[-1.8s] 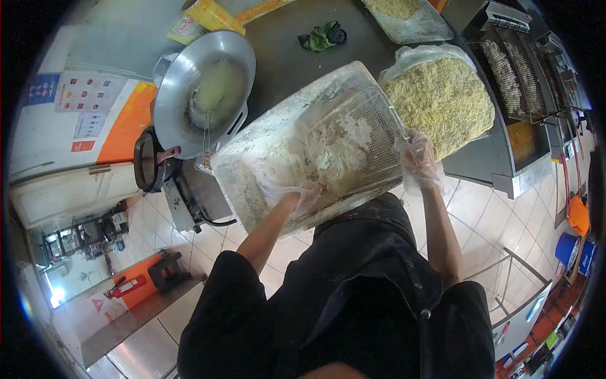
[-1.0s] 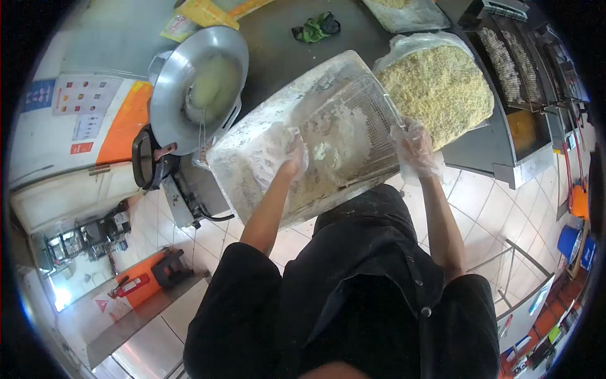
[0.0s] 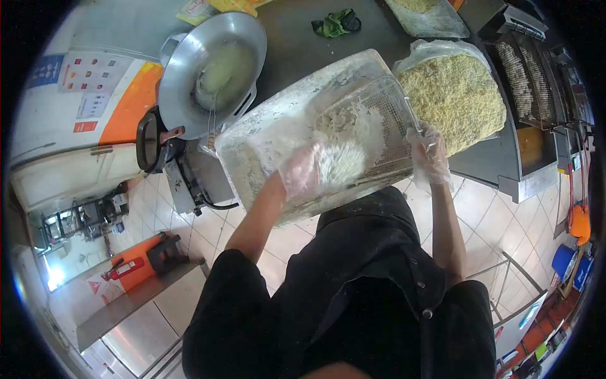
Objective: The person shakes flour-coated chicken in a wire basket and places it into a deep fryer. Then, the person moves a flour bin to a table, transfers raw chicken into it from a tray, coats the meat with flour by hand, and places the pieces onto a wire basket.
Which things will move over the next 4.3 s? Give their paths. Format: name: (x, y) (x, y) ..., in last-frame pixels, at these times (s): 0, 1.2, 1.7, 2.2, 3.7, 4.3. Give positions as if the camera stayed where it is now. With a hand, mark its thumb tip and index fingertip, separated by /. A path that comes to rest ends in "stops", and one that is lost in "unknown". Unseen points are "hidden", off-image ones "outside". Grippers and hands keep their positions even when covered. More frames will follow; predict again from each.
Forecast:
rectangular wire sifting basket: (364, 133) (357, 136) (308, 150) (294, 153) (280, 159) (307, 144)
flour-coated chicken pieces: (345, 147) (345, 141) (298, 153) (294, 148) (278, 156) (301, 136)
left hand: (316, 139)/(330, 146) (293, 149)/(304, 154) (240, 165)/(262, 160) (237, 167)/(257, 154) (253, 182)/(251, 179) (251, 157)/(265, 157)
right hand: (411, 132)/(411, 126) (405, 132)/(404, 128) (367, 149)/(368, 145) (354, 153)/(353, 151) (339, 138)/(331, 126) (374, 123)/(367, 109)

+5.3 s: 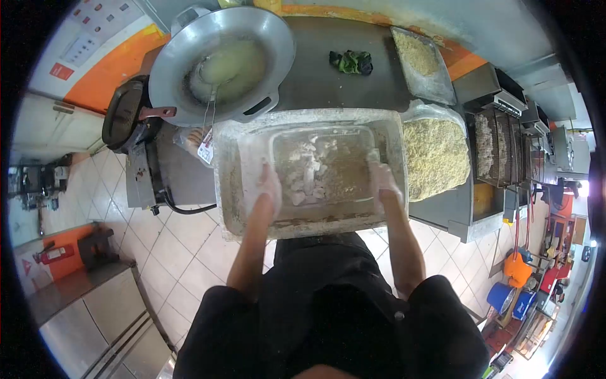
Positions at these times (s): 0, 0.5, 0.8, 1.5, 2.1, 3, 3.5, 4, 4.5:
rectangular wire sifting basket: (324, 166) (307, 174) (315, 171) (530, 155) (526, 150) (467, 151) (357, 172) stops
flour-coated chicken pieces: (309, 169) (283, 177) (280, 171) (504, 131) (489, 144) (482, 144) (482, 144) (482, 144) (493, 151)
red-handled fryer basket: (486, 147) (486, 147) (486, 147) (486, 147) (486, 147) (486, 147) (486, 147) (486, 147) (497, 156)
left hand: (261, 163)/(268, 168) (250, 168)/(259, 173) (254, 159)/(272, 160) (394, 165)/(390, 172) (387, 154)/(382, 158) (272, 176)/(281, 172) (307, 170)/(317, 166) (489, 205)/(489, 206) (523, 219)/(523, 212)
right hand: (372, 159)/(365, 164) (356, 172)/(354, 179) (368, 190)/(365, 181) (546, 188)/(543, 186) (533, 160)/(533, 160) (504, 180)/(501, 175) (451, 167)/(447, 161) (538, 216)/(537, 219) (534, 212)/(531, 216)

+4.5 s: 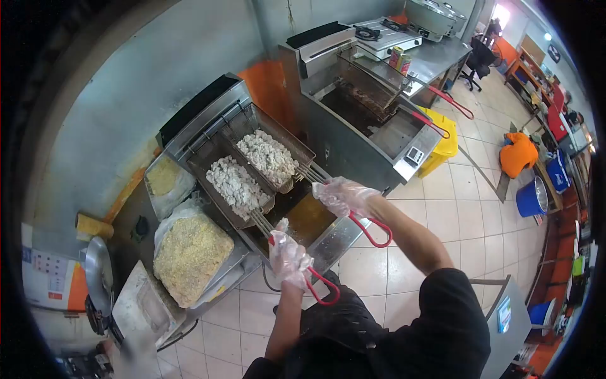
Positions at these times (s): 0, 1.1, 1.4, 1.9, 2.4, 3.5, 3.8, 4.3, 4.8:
white plastic flour bin: (144, 308) (144, 308) (144, 308) (144, 308) (144, 308) outside outside outside outside
rectangular wire sifting basket: (154, 308) (154, 308) (154, 308) (154, 308) (154, 308) (154, 308) (154, 308) (154, 308) outside
flour-coated chicken pieces: (236, 186) (239, 197) (240, 194) (215, 218) (186, 286) hidden hidden hidden hidden
red-handled fryer basket: (236, 188) (238, 196) (240, 193) (216, 220) (188, 287) hidden hidden hidden hidden
red-handled fryer basket: (270, 156) (274, 170) (277, 170) (276, 170) (276, 170) hidden hidden hidden hidden
left hand: (276, 240)/(285, 222) (263, 239)/(271, 237) (273, 230)/(276, 220) (270, 230)/(281, 232) (159, 320)/(163, 316) outside outside outside outside
right hand: (320, 187)/(325, 198) (307, 187)/(311, 187) (312, 195)/(318, 199) (345, 203)/(345, 198) (163, 307)/(168, 303) outside outside outside outside

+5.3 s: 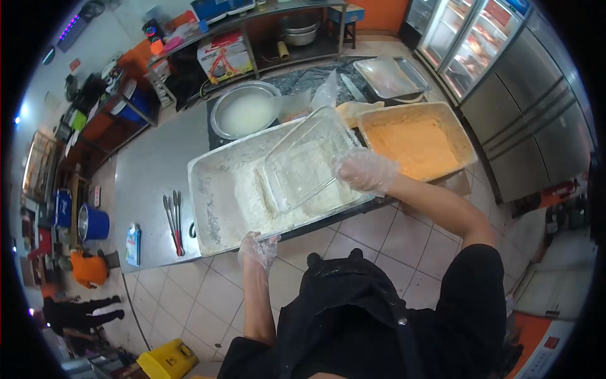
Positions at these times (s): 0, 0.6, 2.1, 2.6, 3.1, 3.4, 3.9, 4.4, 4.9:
white plastic flour bin: (275, 189) (294, 196) stops
rectangular wire sifting basket: (311, 161) (431, 128) (368, 151) stops
metal tray with plastic wrap: (392, 77) (392, 77) (393, 77) (391, 77) (372, 62) (316, 84) (220, 170) (206, 175) (195, 160)
raw chicken pieces: (383, 78) (383, 78) (379, 77) (375, 78) (360, 65) (302, 103) (199, 192) (197, 196) (215, 173)
left hand: (255, 231)/(264, 230) (274, 230)/(283, 229) (378, 96)/(367, 100) (366, 82)/(370, 83) (348, 67)/(344, 67) (299, 113)/(291, 114) (171, 215)/(171, 213) (142, 198)/(145, 201) (136, 171)/(135, 170)
right hand: (347, 175)/(348, 172) (435, 151)/(436, 151) (413, 86)/(414, 83) (398, 61)/(396, 67) (390, 40)/(391, 45) (350, 62)/(337, 64) (241, 181)/(209, 178) (205, 196)/(181, 190) (225, 175)/(208, 160)

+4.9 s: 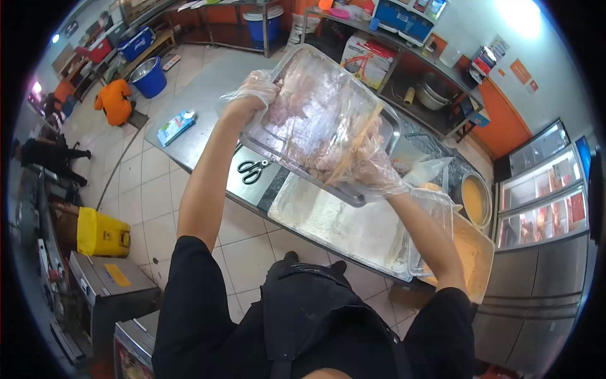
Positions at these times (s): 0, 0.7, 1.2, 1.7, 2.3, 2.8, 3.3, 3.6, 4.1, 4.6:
metal tray with plastic wrap: (320, 123) (325, 146) (300, 152) (303, 158) (304, 163) (310, 151) (304, 141) (310, 137) (314, 136) (325, 142)
raw chicken pieces: (336, 152) (373, 138) (386, 186) (368, 205) (368, 205) (342, 184) (365, 193) stops
left hand: (280, 82)/(274, 80) (268, 138)/(271, 140) (244, 161)/(249, 160) (250, 163)/(248, 159) (252, 163)/(252, 158) (263, 131)/(262, 132) (264, 120)/(254, 118) (268, 113)/(263, 117) (278, 114)/(278, 115) (286, 119)/(283, 116)
right hand: (349, 164)/(346, 139) (397, 120)/(391, 113) (392, 179)/(386, 173) (389, 160)/(383, 146) (360, 144)/(358, 133) (340, 201)/(333, 195) (364, 164)/(362, 161) (339, 181)/(333, 175) (348, 204)/(350, 206) (363, 171)/(363, 160)

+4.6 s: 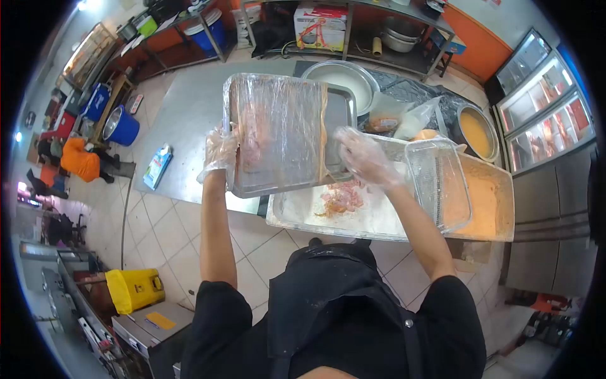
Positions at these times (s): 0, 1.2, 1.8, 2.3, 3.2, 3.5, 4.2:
metal tray with plastic wrap: (291, 135) (339, 146) (350, 155) (354, 148) (349, 167) (318, 139) (301, 120)
raw chicken pieces: (342, 199) (342, 199) (308, 166) (314, 172) (324, 193) (341, 194) (342, 201)
left hand: (240, 128)/(238, 126) (283, 132)/(288, 136) (297, 124)/(300, 132) (302, 120)/(306, 128) (306, 119)/(303, 111) (274, 101)/(274, 101) (267, 92)/(261, 90)
right hand: (344, 149)/(339, 138) (330, 154)/(320, 130) (330, 165)/(317, 142) (330, 135)/(326, 105) (331, 194)/(311, 177) (367, 195)/(344, 181) (337, 181)/(335, 176)

